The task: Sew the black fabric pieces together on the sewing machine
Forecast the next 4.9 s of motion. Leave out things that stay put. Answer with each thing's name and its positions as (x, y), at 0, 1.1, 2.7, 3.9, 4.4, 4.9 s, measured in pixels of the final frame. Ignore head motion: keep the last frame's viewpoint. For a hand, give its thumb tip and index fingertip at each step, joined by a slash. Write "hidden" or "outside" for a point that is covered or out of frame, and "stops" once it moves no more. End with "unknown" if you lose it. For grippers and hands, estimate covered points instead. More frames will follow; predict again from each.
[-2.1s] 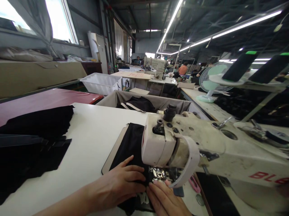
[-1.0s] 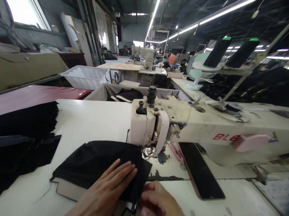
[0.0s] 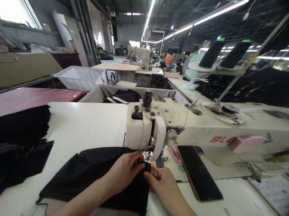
black fabric piece with beige trim: (94, 177) (93, 172) (92, 165) (93, 162) stops
left hand: (144, 164)/(146, 164) (137, 156)/(139, 159) (139, 168)/(143, 168) (139, 164)/(139, 171) (138, 162)/(140, 168) (136, 162)/(138, 169)
right hand: (140, 172)/(138, 170) (146, 182)/(138, 163) (151, 188)/(140, 168) (152, 185)/(139, 167) (157, 178)/(145, 166) (156, 181)/(141, 164)

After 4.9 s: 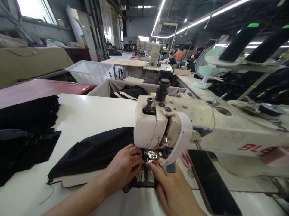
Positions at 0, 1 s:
black fabric piece with beige trim: (96, 155) (98, 147)
left hand: (141, 161)/(143, 168) (142, 151)/(141, 158)

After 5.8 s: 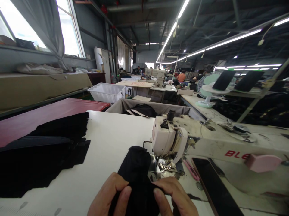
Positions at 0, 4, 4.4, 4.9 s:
black fabric piece with beige trim: hidden (116, 166) (124, 169) (135, 174)

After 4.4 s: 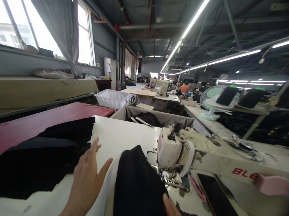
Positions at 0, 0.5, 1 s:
black fabric piece with beige trim: (131, 178) (142, 184) (154, 191)

